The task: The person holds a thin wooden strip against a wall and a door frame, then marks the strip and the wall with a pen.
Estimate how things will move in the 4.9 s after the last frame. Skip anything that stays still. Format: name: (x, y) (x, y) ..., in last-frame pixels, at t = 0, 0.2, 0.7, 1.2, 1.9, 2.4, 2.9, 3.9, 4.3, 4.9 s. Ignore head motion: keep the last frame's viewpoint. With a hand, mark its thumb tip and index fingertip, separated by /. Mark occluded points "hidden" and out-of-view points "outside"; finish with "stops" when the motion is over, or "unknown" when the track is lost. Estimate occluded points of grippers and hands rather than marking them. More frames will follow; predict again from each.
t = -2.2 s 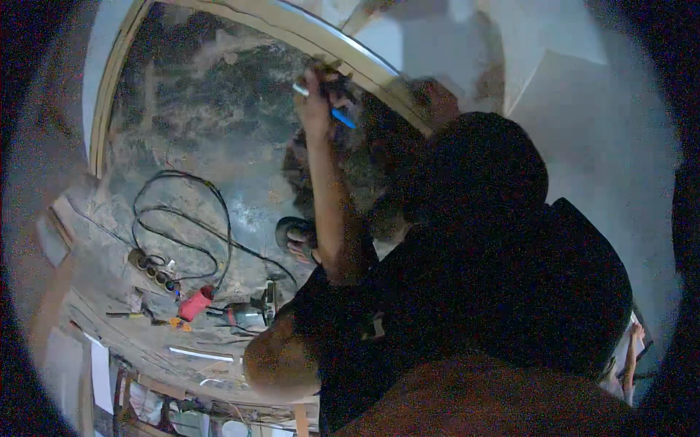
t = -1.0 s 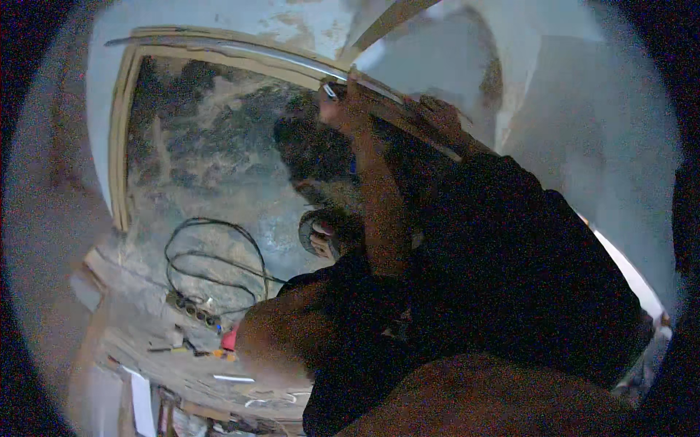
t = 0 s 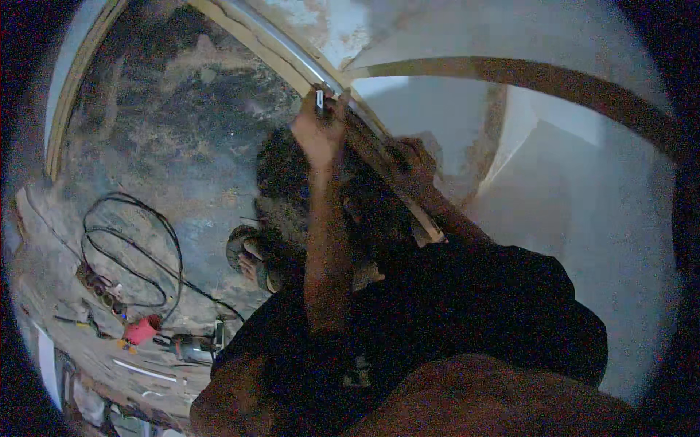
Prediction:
blue and white pen: (320, 105) (305, 114) (323, 116) (316, 126) (328, 133) (330, 135) (412, 121) (401, 168) stops
long thin silver strip: (304, 60) (309, 56) (309, 60) (309, 60) (309, 60) (309, 60) (320, 66) (334, 77) (336, 80) (340, 80)
left hand: (349, 94)/(328, 94) (312, 102)/(316, 99) (293, 95)/(311, 84) (284, 108)/(279, 83) (273, 111)/(295, 89) (286, 110)/(318, 100) (335, 92)/(297, 70) (349, 83)/(321, 61) (351, 91)/(318, 68) (357, 96)/(325, 70)
right hand: (389, 159)/(393, 142) (393, 161)/(398, 143) (354, 157)/(351, 144) (348, 172)/(349, 146) (357, 165)/(366, 146) (354, 171)/(359, 151) (389, 135)/(394, 124) (394, 154)/(395, 146) stops

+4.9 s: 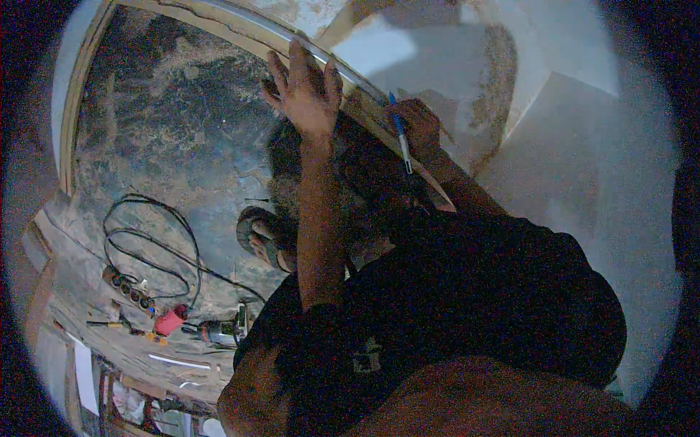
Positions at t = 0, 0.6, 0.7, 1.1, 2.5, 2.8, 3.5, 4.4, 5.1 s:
long thin silver strip: (317, 51) (312, 51) (312, 52) (313, 51) (305, 42) stops
left hand: (335, 64)/(297, 45) (336, 65)/(284, 47) (336, 65)/(284, 46) (341, 66)/(280, 47) (347, 63)/(289, 53) (344, 63)/(286, 54) stops

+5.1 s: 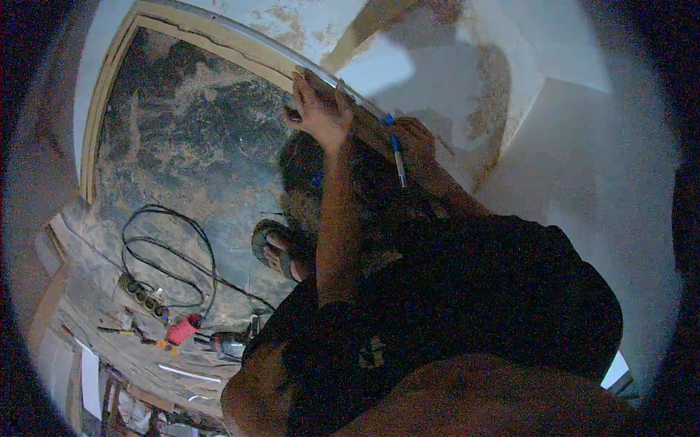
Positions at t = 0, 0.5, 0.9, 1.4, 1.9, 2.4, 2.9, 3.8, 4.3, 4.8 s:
blue and white pen: (397, 151) (396, 146) (416, 127) (409, 87) (393, 85) (397, 77) (365, 82) (330, 69) (319, 38) (320, 58)
long thin silver strip: (314, 69) (313, 66) (312, 68) (314, 70) (314, 70) (314, 70) (308, 64) (302, 59) (314, 61) (305, 64)
left hand: (344, 87)/(294, 74) (343, 86)/(295, 74) (336, 89)/(300, 74) (371, 105)/(367, 95) (353, 111)/(354, 111) (344, 107)/(337, 97) (359, 92)/(316, 69) (350, 88)/(326, 67) (363, 87)/(335, 68) (365, 87)/(331, 66)
right hand: (391, 137)/(389, 128) (391, 135)/(387, 125) (391, 118)/(394, 109) (392, 87)/(385, 86) (395, 82)/(381, 76) (422, 70)/(399, 69) (364, 87)/(362, 75) (330, 76)/(332, 63) (310, 52)/(318, 41) (315, 55)/(329, 43)

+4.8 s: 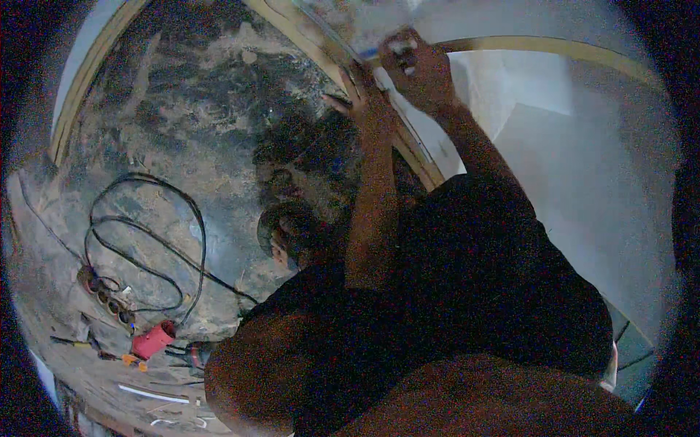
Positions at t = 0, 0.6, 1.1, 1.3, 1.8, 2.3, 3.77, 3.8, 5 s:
blue and white pen: (385, 50) (408, 68) (401, 65) (404, 68) (422, 80) (435, 103) (405, 107) stops
left hand: (390, 87)/(367, 62) (384, 88)/(355, 63) (384, 89)/(356, 63) (384, 88)/(356, 63) (384, 88)/(356, 63) (383, 98)/(362, 74) (389, 103)/(363, 81) (389, 103)/(363, 80) (388, 101)/(364, 75)
right hand: (385, 47)/(394, 40) (415, 65)/(411, 65) (406, 63)/(402, 62) (406, 67)/(400, 63) (421, 71)/(420, 71) (451, 103)/(448, 101) (423, 121)/(421, 111) (423, 121)/(420, 112) (410, 126)/(407, 111)

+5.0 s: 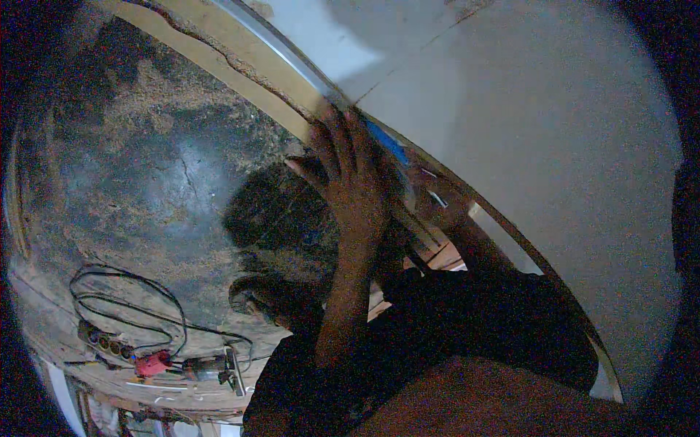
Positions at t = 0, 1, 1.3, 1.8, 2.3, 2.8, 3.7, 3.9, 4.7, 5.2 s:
blue and white pen: (406, 164) (388, 157) (388, 156) (383, 157) (413, 131) (410, 114) (418, 109) (404, 95) (423, 116) (422, 107)
left hand: (382, 152)/(348, 114) (367, 150)/(342, 108) (365, 146)/(341, 109) (366, 145)/(336, 107) (367, 134)/(335, 99) (370, 135)/(334, 98) unknown
right hand: (405, 194)/(406, 178) (390, 187)/(387, 173) (391, 178)/(387, 169) (383, 170)/(382, 163) (419, 138)/(418, 131) (419, 117)/(408, 117) (426, 108)/(423, 96) (414, 96)/(409, 83) (430, 112)/(428, 108) (430, 103)/(429, 99)

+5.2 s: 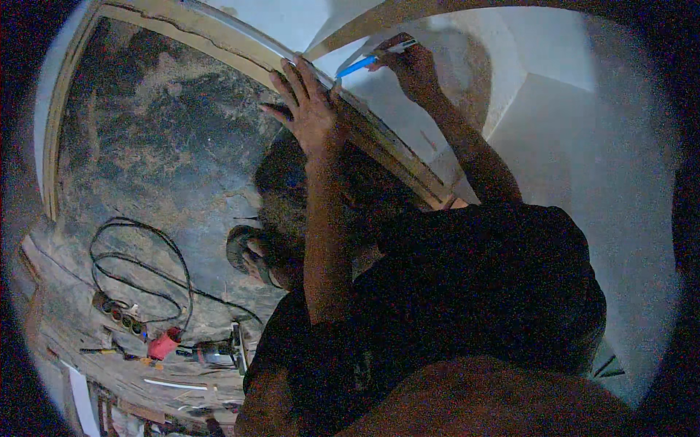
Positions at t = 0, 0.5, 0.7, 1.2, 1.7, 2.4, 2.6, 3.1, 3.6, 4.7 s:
blue and white pen: (376, 59) (363, 49) (362, 53) (359, 50) (385, 76) (379, 63) (368, 59) (375, 68) (323, 40) (295, 39)
right hand: (381, 53)/(382, 52) (365, 47)/(360, 48) (365, 53)/(366, 51) (362, 46)/(363, 54) (388, 70)/(392, 69) (381, 58)/(382, 57) (372, 54)/(371, 54) (375, 62)/(376, 61) (314, 46)/(317, 45) (267, 18)/outside

